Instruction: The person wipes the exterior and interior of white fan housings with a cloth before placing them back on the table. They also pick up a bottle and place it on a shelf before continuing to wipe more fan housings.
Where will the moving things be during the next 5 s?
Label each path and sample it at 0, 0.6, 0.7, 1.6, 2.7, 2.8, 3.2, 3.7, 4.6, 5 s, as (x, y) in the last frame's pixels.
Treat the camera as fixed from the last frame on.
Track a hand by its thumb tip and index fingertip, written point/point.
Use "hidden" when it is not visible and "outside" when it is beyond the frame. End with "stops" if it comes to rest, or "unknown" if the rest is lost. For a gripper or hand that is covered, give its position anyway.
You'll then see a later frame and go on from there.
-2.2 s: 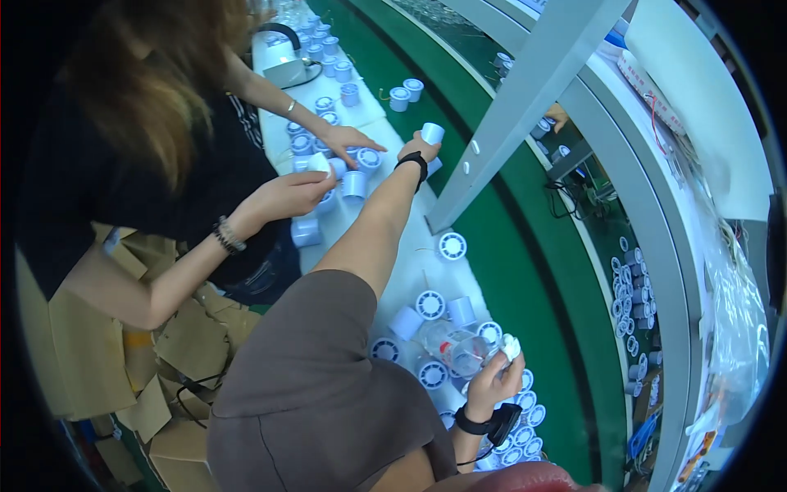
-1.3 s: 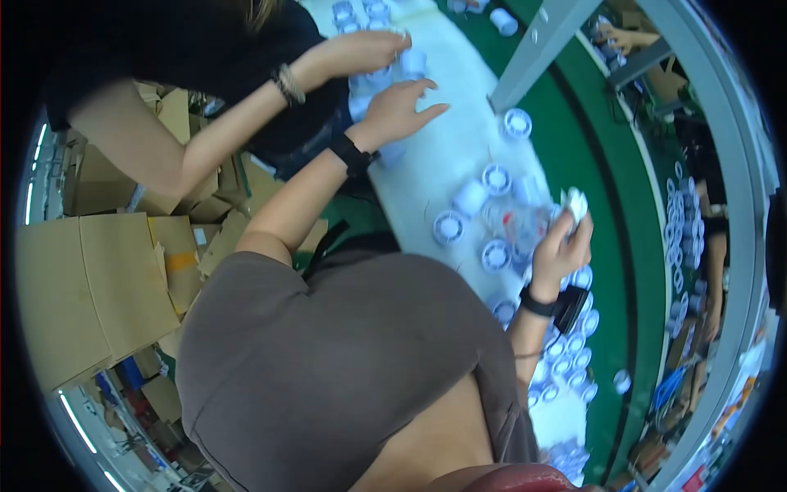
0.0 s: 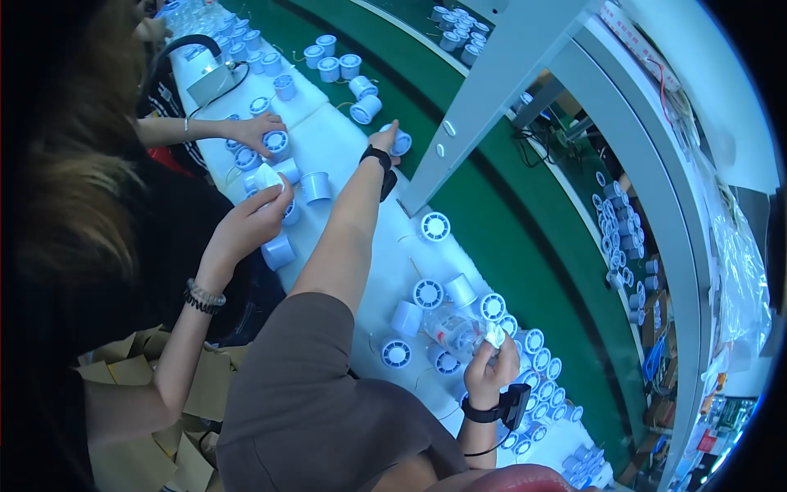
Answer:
white wiping cloth: (493, 335) (467, 202) (410, 176) (438, 486) outside (433, 491) (419, 484) (413, 455) (424, 468) (434, 480)
clear bottle with red label: (455, 333) (410, 275) (386, 251) hidden hidden hidden (352, 446) stops
green-labelled tea bottle: hidden hidden hidden (444, 446) (425, 451) (401, 457) outside (282, 491) (323, 477) (354, 489)
left hand: (399, 119)/(395, 136) (353, 243)/(347, 228) (351, 271)/(348, 256) (362, 425)/(355, 412) (415, 446)/(424, 423) (395, 448)/(395, 423) (261, 490)/(250, 453) (287, 460)/(279, 423) (340, 451)/(309, 419) (375, 458)/(354, 424)
right hand: (491, 338)/(495, 327) (456, 221)/(463, 197) (412, 191)/(418, 172) (446, 485)/(440, 478) outside/(437, 491) outside/(438, 486) (426, 485)/(424, 476) (418, 454)/(415, 447) (431, 470)/(430, 461) (444, 480)/(443, 471)

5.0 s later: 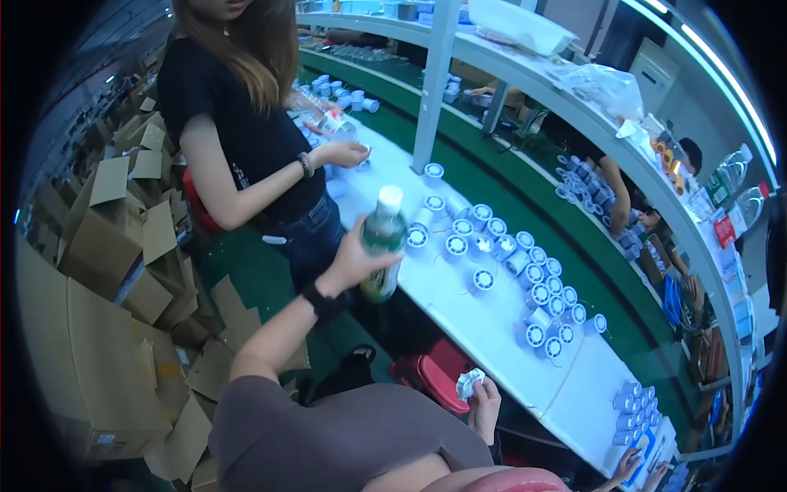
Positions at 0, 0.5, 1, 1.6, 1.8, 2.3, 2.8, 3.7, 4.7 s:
white wiping cloth: (469, 384) (467, 345) (456, 324) (448, 330) (446, 332) (445, 332) (447, 336) (453, 348) (466, 349)
green-labelled tea bottle: (382, 246) (463, 34) (487, 9) (488, 9) (488, 9) (514, 18) (560, 45) (573, 45) hidden
left hand: (402, 252)/(386, 212) outside outside outside (503, 9)/outside (529, 13)/(503, 3) (577, 44)/(551, 24) (582, 48)/(561, 30) unknown
right hand: (479, 378)/(476, 371) (477, 344)/(476, 337) (465, 324)/(466, 319) (458, 329)/(458, 325) (456, 332)/(456, 328) (454, 331)/(456, 326) (456, 337)/(458, 332) (463, 348)/(465, 343) (474, 353)/(477, 346)

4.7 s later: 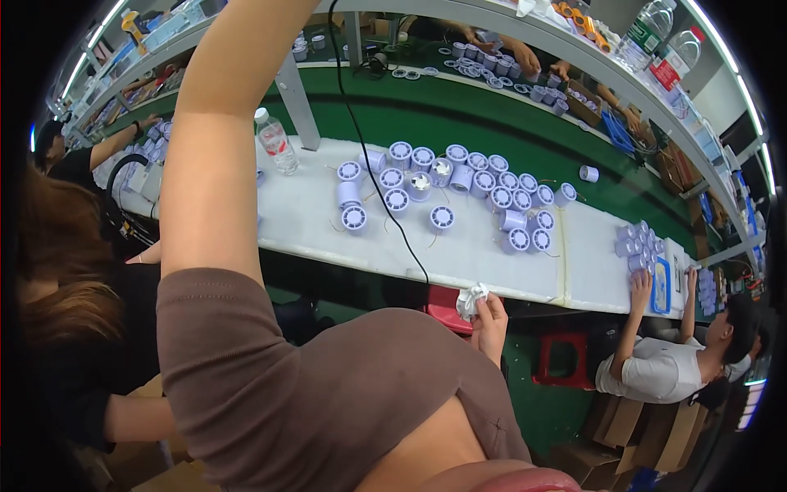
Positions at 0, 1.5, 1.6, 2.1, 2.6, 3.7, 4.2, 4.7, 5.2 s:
white wiping cloth: (471, 301) (557, 324) (556, 322) (555, 322) (587, 311) (423, 296) (385, 293) (398, 274) (405, 267)
green-labelled tea bottle: hidden (605, 11) (600, 9) (614, 27) hidden hidden hidden hidden hidden
right hand: (480, 300)/(478, 291) (564, 324)/(561, 318) (563, 323)/(561, 318) (563, 322)/(560, 317) (596, 314)/(592, 301) (432, 295)/(425, 291) (386, 298)/(384, 292) (409, 271)/(404, 271) (412, 258)/(407, 258)

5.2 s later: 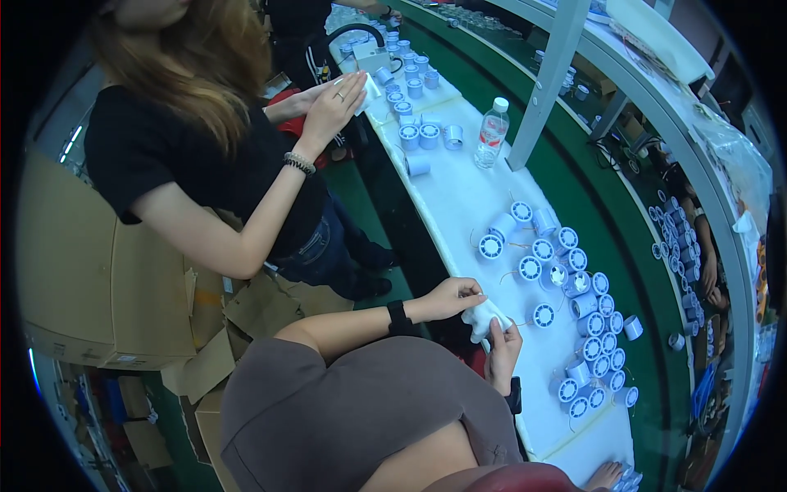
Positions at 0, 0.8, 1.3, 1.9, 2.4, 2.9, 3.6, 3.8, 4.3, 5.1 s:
white wiping cloth: (484, 319) (514, 335) (499, 288) (442, 255) (460, 278) (495, 332) (497, 293) (502, 279) (501, 250) hidden
left hand: (482, 300)/(480, 302) (434, 339)/(430, 327) (372, 331)/(363, 330) (374, 292)/(373, 286) (389, 298)/(398, 273) (423, 185)/(453, 189) (327, 331)/(322, 333) (335, 315)/(329, 319) (314, 267)/(311, 268) (162, 217)/(180, 188)
right hand: (496, 319)/(492, 315) (527, 326)/(525, 321) (508, 277)/(509, 286) (452, 244)/(452, 249) (477, 269)/(472, 267) (512, 327)/(507, 321) (502, 283)/(505, 288) (507, 266)/(511, 268) (517, 245)/(524, 245) (370, 266)/(376, 276)

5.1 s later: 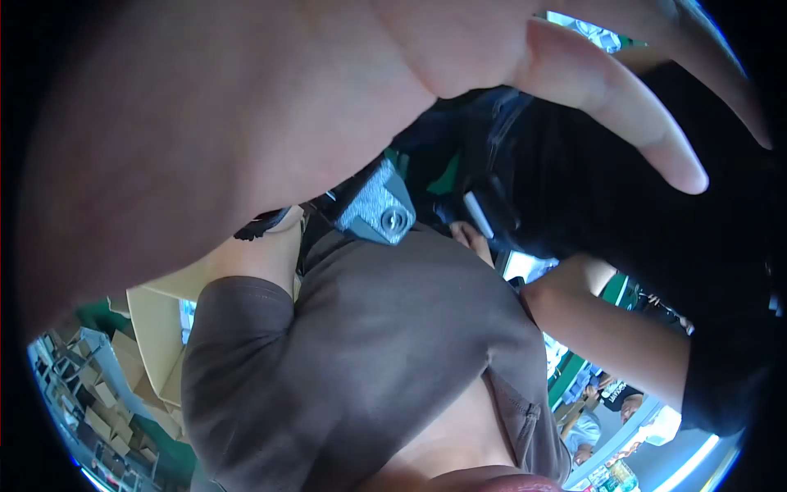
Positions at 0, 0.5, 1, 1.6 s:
right hand: (460, 228)/(453, 233) (574, 143)/(559, 140) (545, 88)/(548, 96) (612, 202)/(611, 235)

